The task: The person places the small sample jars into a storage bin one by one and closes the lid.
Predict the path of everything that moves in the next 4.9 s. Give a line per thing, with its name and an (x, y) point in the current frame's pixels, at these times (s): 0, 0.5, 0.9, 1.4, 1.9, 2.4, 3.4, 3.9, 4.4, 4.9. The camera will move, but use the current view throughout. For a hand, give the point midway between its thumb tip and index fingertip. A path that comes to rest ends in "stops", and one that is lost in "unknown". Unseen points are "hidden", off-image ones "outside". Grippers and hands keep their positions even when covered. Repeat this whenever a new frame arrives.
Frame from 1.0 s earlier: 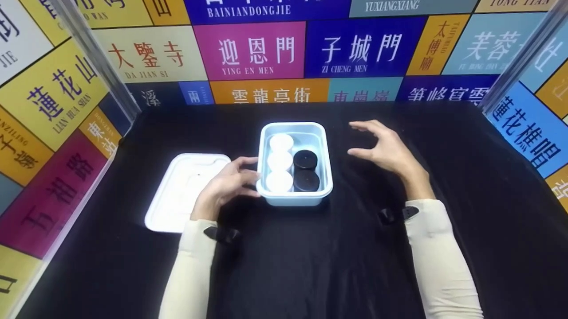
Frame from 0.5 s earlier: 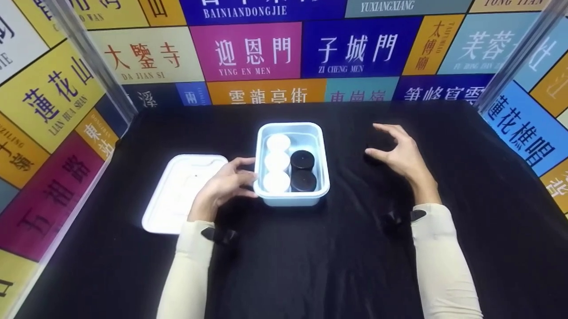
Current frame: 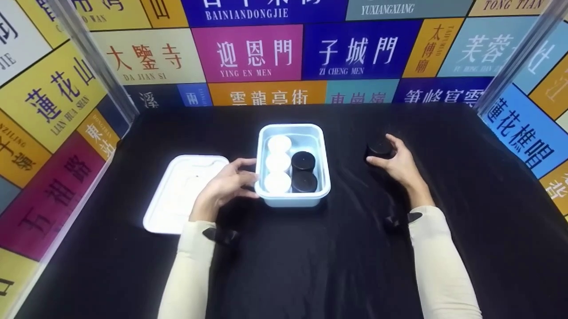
small black jar: (379, 149) (371, 147) (355, 137) (323, 128) (306, 129) (302, 136) (301, 142) stops
left hand: (264, 166) (264, 166) (264, 165) (264, 165) (264, 166) (264, 165) (264, 165) (261, 165) (218, 158) (177, 171)
right hand: (384, 142) (373, 140) (358, 130) (326, 120) (310, 123) (309, 131) (309, 140) (309, 138) (276, 129) (238, 173)

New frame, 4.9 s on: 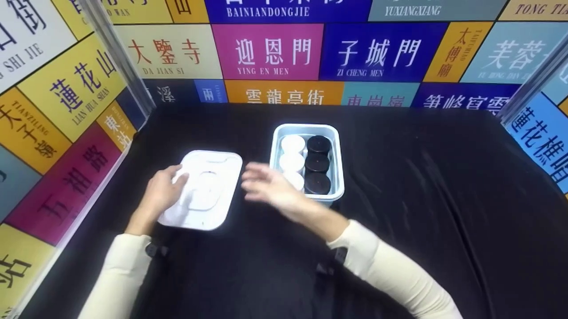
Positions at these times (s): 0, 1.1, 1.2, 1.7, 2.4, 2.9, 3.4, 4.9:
white plastic bin lid: (201, 190) (199, 180) (201, 174) (226, 137) (269, 132) (289, 134) (304, 140) (306, 160)
left hand: (191, 166) (174, 174) (175, 171) (195, 142) (230, 133) (251, 137) (266, 140) (279, 165)
right hand: (252, 172) (241, 185) (244, 179) (275, 142) (326, 123) (349, 123) (354, 136) (343, 169)

